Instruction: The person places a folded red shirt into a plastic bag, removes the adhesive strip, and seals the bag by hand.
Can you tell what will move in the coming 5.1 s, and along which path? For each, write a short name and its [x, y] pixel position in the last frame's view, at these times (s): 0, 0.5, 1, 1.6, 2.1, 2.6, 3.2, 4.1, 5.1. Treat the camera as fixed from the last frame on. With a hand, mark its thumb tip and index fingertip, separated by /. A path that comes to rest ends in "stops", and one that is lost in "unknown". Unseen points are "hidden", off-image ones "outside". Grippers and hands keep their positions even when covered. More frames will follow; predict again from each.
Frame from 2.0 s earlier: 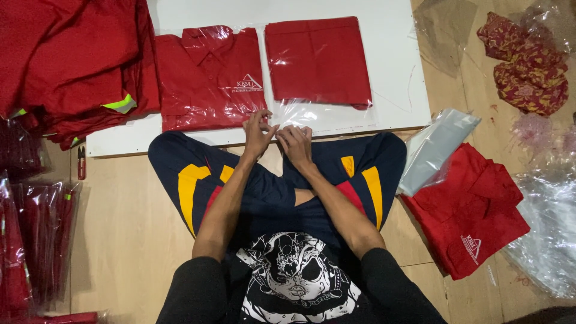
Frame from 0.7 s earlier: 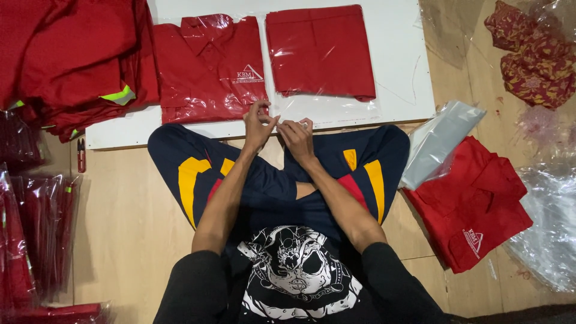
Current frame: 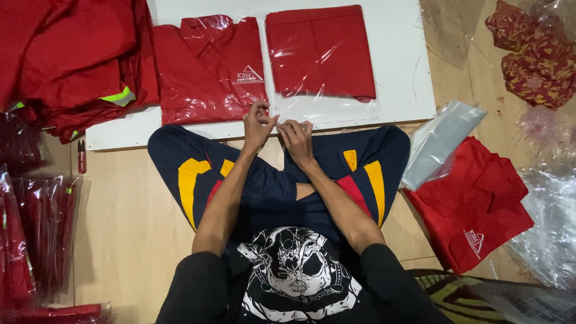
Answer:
left hand: [279, 117]/[269, 105] [278, 122]/[269, 104] [279, 122]/[268, 105] [280, 121]/[268, 104] [280, 120]/[269, 103] [283, 122]/[275, 104] [280, 133]/[294, 111] [284, 131]/[283, 129] [283, 130]/[282, 129]
right hand: [278, 127]/[279, 126] [278, 126]/[281, 127] [307, 123]/[304, 126] [378, 95]/[378, 103] [370, 107]/[374, 111] [426, 100]/[424, 105] [444, 103]/[447, 103] [406, 102]/[411, 92] [383, 117]/[385, 116]

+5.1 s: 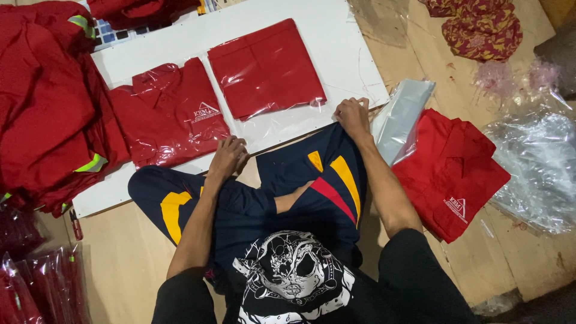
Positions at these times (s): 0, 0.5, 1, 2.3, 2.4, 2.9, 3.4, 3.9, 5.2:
left hand: [246, 154]/[244, 153] [249, 156]/[245, 154] [248, 154]/[248, 148] [246, 152]/[246, 147] [244, 151]/[244, 148] [241, 144]/[239, 143] [238, 135]/[237, 131] [232, 126]/[231, 125] [232, 123]/[229, 124]
right hand: [337, 116]/[337, 115] [337, 120]/[339, 119] [333, 112]/[333, 108] [334, 111]/[334, 107] [334, 111]/[334, 107] [328, 103]/[331, 103] [326, 94]/[329, 90] [326, 88]/[326, 86] [324, 87]/[324, 86]

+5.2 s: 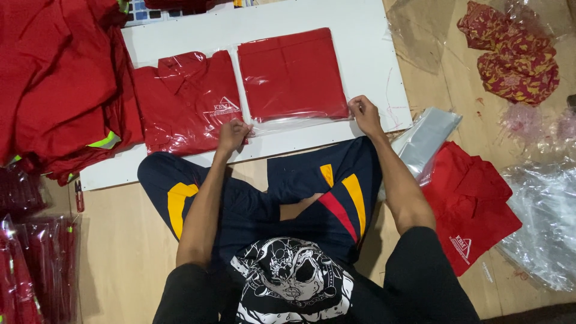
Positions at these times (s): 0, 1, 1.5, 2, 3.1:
folded plain red garment in clear plastic bag: [292, 76] [291, 74] [291, 73] [300, 78] [303, 77]
left hand: [251, 125]/[247, 125] [252, 122]/[251, 128] [252, 116]/[252, 122] [257, 121]/[261, 121] [271, 112]/[267, 114]
right hand: [350, 104]/[349, 104] [349, 103]/[350, 100] [350, 98]/[349, 100] [363, 93]/[357, 102] [336, 84]/[366, 78]

